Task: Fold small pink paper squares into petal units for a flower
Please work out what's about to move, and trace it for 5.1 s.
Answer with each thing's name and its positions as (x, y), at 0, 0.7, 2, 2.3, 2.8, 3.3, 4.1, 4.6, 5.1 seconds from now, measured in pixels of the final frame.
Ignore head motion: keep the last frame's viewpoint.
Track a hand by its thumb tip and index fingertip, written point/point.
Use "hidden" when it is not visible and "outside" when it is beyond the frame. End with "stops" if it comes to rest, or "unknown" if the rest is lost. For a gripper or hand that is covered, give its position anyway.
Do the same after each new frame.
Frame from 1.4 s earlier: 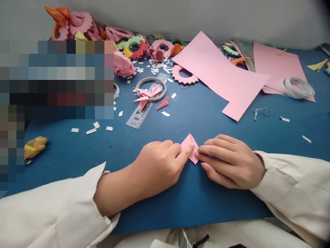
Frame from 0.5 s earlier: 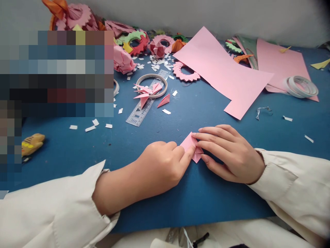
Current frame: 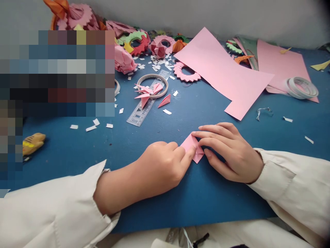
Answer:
left hand: (184, 158)/(191, 149) (185, 157)/(194, 148) (185, 157)/(189, 148) (185, 160)/(195, 144) (189, 164)/(198, 149) (191, 166)/(198, 149) (191, 167)/(198, 149) (190, 171)/(199, 150) (189, 162)/(197, 146)
right hand: (207, 151)/(199, 146) (207, 152)/(198, 148) (203, 168)/(205, 161) (203, 167)/(206, 162) (204, 165)/(206, 161) (204, 164)/(206, 161) (204, 167)/(199, 155) (202, 168)/(200, 155) (202, 170)/(198, 154)

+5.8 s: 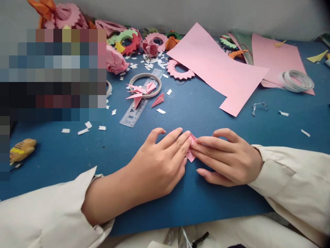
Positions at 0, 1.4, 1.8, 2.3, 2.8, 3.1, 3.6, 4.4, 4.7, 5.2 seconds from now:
small folded pink paper square: (191, 146) (190, 146) (190, 147) (190, 147) (190, 147) (191, 145) (191, 148) (179, 144) (184, 147) (178, 138)
left hand: (185, 160)/(193, 143) (182, 154)/(189, 136) (182, 154)/(189, 139) (181, 154)/(189, 140) (182, 166)/(180, 164) (183, 162)/(177, 170) (181, 151)/(180, 153) (186, 146)/(188, 151) (189, 151)/(184, 163) (191, 137)/(181, 150)
right hand: (199, 168)/(194, 154) (199, 169)/(193, 155) (200, 167)/(193, 154) (199, 160)/(192, 151) (198, 157)/(195, 151) (200, 143)/(203, 146) (203, 151)/(198, 153) (190, 156)/(183, 136) (189, 159)/(186, 140) (183, 144)/(178, 128)

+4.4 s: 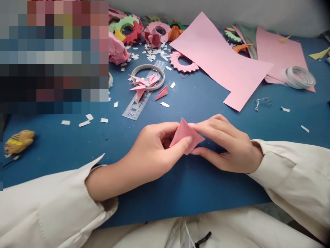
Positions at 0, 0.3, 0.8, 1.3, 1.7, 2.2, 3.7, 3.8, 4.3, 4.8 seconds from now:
small folded pink paper square: (186, 136) (191, 139) (185, 130) (184, 135) (184, 137) (186, 140) (188, 137) (191, 136) (189, 127) (194, 147)
left hand: (192, 139)/(194, 144) (195, 144)/(190, 155) (199, 130)/(188, 143) (200, 133)/(189, 148) (198, 135)/(190, 150) (199, 137)/(191, 153) (195, 133)/(192, 146) (194, 133)/(193, 146) (190, 124)/(183, 139) (188, 140)/(191, 146)
right hand: (196, 149)/(191, 128) (195, 152)/(193, 133) (189, 137)/(186, 120) (191, 140)/(191, 129) (192, 140)/(193, 131) (196, 143)/(196, 137) (202, 133)/(198, 136) (203, 132)/(201, 135) (201, 135)/(209, 140) (199, 141)/(201, 135)

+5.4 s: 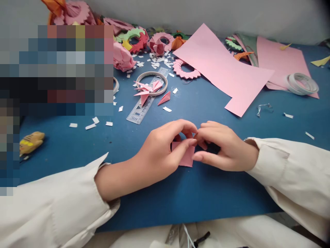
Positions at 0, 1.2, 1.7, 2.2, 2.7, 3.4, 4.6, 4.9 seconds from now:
small folded pink paper square: (184, 153) (190, 146) (188, 148) (190, 152) (187, 150) (188, 152) (189, 155) (189, 155)
left hand: (191, 139)/(197, 138) (194, 144)/(186, 158) (192, 146)/(185, 162) (191, 146)/(185, 163) (190, 145)/(187, 161) (191, 146)/(186, 162) (190, 146)/(186, 163) (187, 147)/(184, 164)
right hand: (192, 155)/(200, 151) (195, 158)/(193, 138) (195, 156)/(195, 140) (199, 150)/(196, 144) (195, 156)/(194, 144) (198, 150)/(195, 142) (200, 148)/(195, 144) (200, 148)/(196, 146)

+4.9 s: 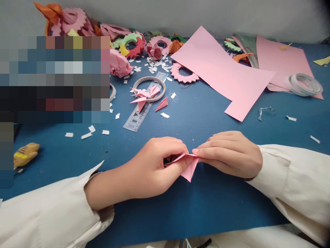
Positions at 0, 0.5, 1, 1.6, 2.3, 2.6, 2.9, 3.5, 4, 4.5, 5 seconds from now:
small folded pink paper square: (188, 165) (187, 136) (187, 132) (187, 131) (186, 145) (184, 145) (185, 146) stops
left hand: (185, 157)/(183, 175) (191, 153)/(182, 135) (172, 139)/(175, 138) (174, 140)/(173, 143) (180, 146)/(180, 147) (182, 143)/(184, 145) (183, 143)/(185, 144) (182, 143)/(187, 143) (183, 143)/(187, 146) stops
right hand: (199, 158)/(195, 155) (199, 140)/(199, 142) (202, 134)/(198, 134) (203, 132)/(197, 134) (197, 145)/(191, 145) (192, 145)/(189, 145) (194, 146)/(187, 148) (194, 145)/(190, 146) (193, 147)/(187, 146) (192, 148)/(187, 148) (194, 145)/(188, 147)

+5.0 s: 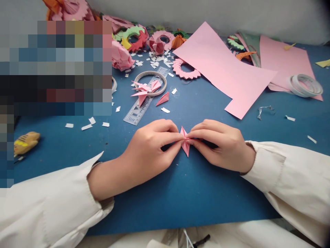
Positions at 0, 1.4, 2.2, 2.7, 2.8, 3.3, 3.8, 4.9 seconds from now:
left hand: (182, 138)/(186, 141) (181, 139)/(182, 142) (184, 139)/(184, 142) (182, 140)/(184, 142) (182, 140)/(184, 142) (179, 138)/(183, 142) (179, 138)/(181, 144) (181, 155)/(185, 153)

